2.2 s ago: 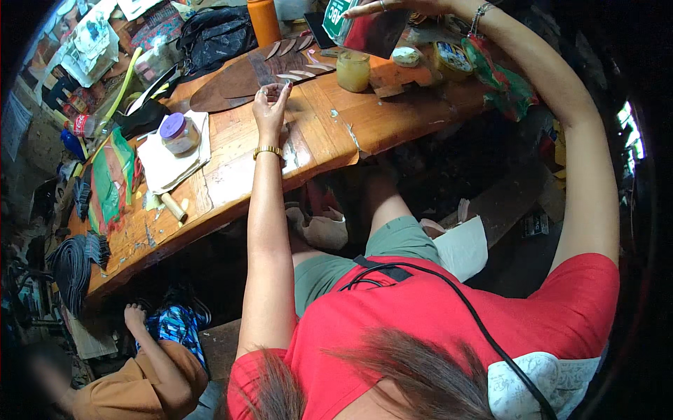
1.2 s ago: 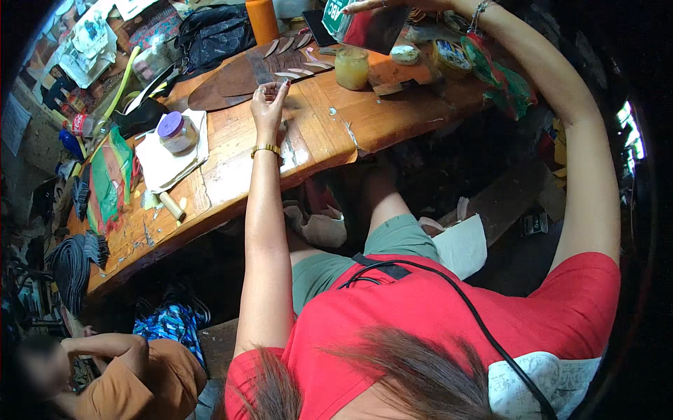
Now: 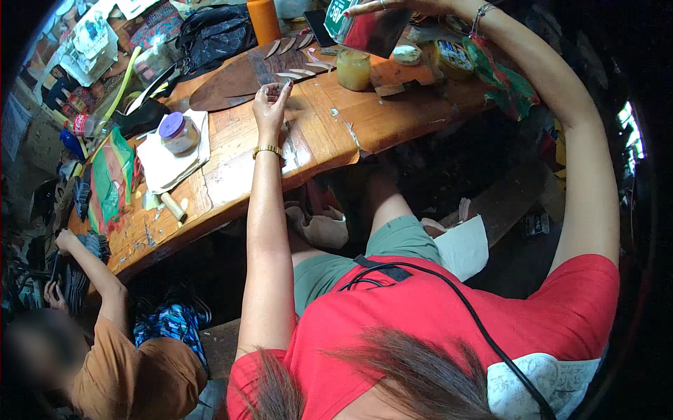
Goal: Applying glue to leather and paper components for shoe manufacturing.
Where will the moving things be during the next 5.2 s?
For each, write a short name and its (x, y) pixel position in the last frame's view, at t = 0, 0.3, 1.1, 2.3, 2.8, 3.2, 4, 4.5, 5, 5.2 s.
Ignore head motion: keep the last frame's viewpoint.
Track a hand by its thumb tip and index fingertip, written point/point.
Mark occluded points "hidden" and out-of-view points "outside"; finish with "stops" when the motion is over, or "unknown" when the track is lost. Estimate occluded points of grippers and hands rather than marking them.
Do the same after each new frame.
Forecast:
metal glue can with green label: hidden hidden (372, 19) hidden hidden (372, 18) (372, 19) (367, 20) (357, 20) (356, 20)

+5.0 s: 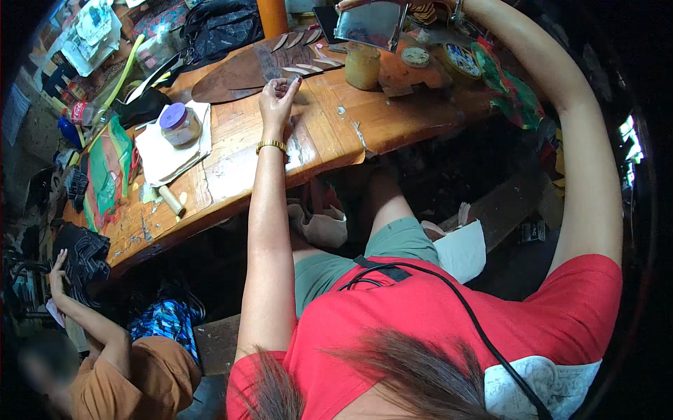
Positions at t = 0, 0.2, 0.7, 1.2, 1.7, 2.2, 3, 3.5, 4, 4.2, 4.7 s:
metal glue can with green label: (371, 19) (370, 19) (370, 18) (373, 17) (374, 17) (373, 17) (387, 12) (407, 11) stops
small round can cap: (280, 87) (281, 87) (281, 87) (280, 87) (280, 87) (280, 85) (291, 74) (345, 42) (348, 28) (351, 24) (365, 15)
left hand: (299, 80)/(291, 84) (300, 79)/(291, 84) (300, 80)/(292, 84) (298, 80)/(291, 83) (297, 81)/(290, 82) (296, 83)/(288, 79) (304, 77)/(297, 65) (358, 47)/(350, 33) (336, 24)/(345, 20) (334, 19)/(347, 16) (350, 11)/(359, 1)
right hand: outside/(338, 8) outside/(337, 9) outside/(335, 8) outside/(341, 3) outside outside (419, 7)/outside (440, 30)/outside (436, 32)/outside stops

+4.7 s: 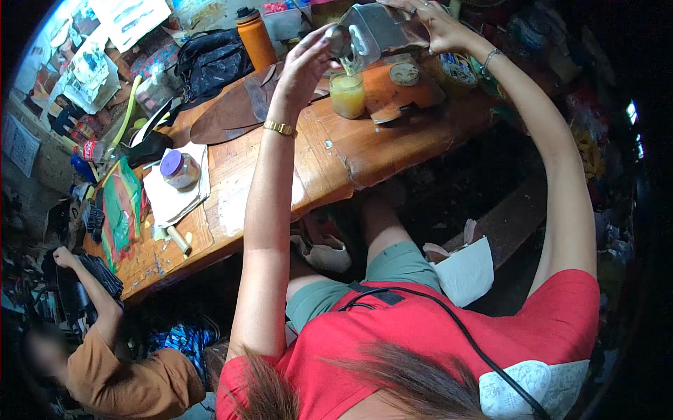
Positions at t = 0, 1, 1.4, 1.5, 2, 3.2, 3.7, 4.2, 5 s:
metal glue can with green label: (383, 28) (393, 32) (387, 34) (387, 34) (400, 55) (479, 181) (495, 206) (508, 224) (503, 226)
small round can cap: (338, 42) (344, 53) (343, 57) (343, 59) (356, 70) (464, 205) hidden hidden hidden
left hand: (320, 42)/(330, 27) (352, 61)/(343, 45) (326, 61)/(315, 45) (318, 68)/(304, 51) (339, 113)/(318, 79) (442, 218)/(436, 154) (449, 243)/(473, 207) (368, 237)/(372, 213) (255, 196)/(248, 181)
right hand: (414, 45)/(379, 0) (423, 54)/(387, 5) (423, 57)/(382, 8) (424, 58)/(384, 9) (437, 68)/(391, 15) (547, 165)/(505, 154) (520, 205)/(523, 182) (517, 243)/(530, 201) (407, 164)/(407, 135)

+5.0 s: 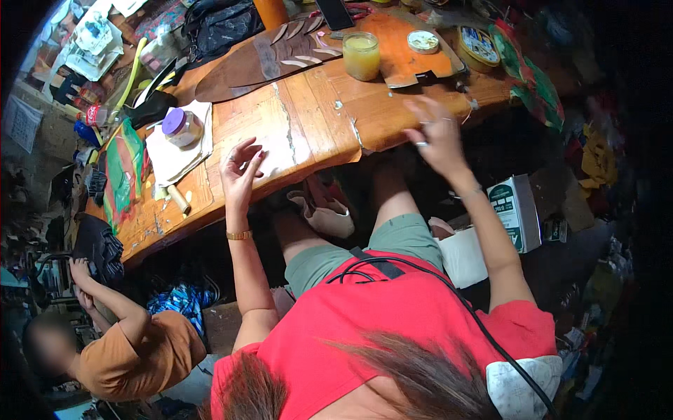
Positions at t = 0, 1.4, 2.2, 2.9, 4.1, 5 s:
small jar with purple lid: (182, 128) (182, 128) (182, 128) (182, 128) (192, 105) (224, 94)
left hand: (258, 154)/(252, 139) (272, 162)/(265, 144) (251, 127)/(246, 114) (166, 155)/(160, 154) (198, 145)/(174, 137) (184, 129)/(182, 126)
right hand: (420, 133)/(422, 103) (311, 96)/(338, 71) (314, 87)/(316, 77) (353, 54)/(331, 75) (189, 121)/(193, 61) (219, 105)/(227, 48)

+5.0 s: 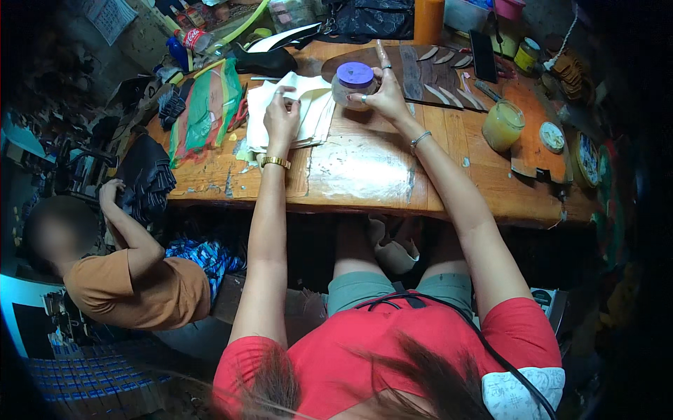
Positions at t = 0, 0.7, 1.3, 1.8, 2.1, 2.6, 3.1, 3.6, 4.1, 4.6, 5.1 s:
small jar with purple lid: (354, 86) (356, 92) (354, 103) stops
left hand: (296, 100)/(295, 96) (316, 105)/(308, 105) (287, 108)/(297, 108) (309, 112)/(300, 106) (296, 110)/(294, 96) (297, 113)/(301, 107) (308, 114)/(298, 112) (302, 112)/(302, 109) (314, 119)/(308, 115) (307, 115)/(302, 115) (307, 115)/(301, 116)
right hand: (348, 96)/(379, 43) (352, 103)/(382, 51) (350, 111)/(370, 56) (456, 95)/(458, 53) (512, 136)/(512, 108) (482, 123)/(485, 101) (339, 114)/(366, 60) stops

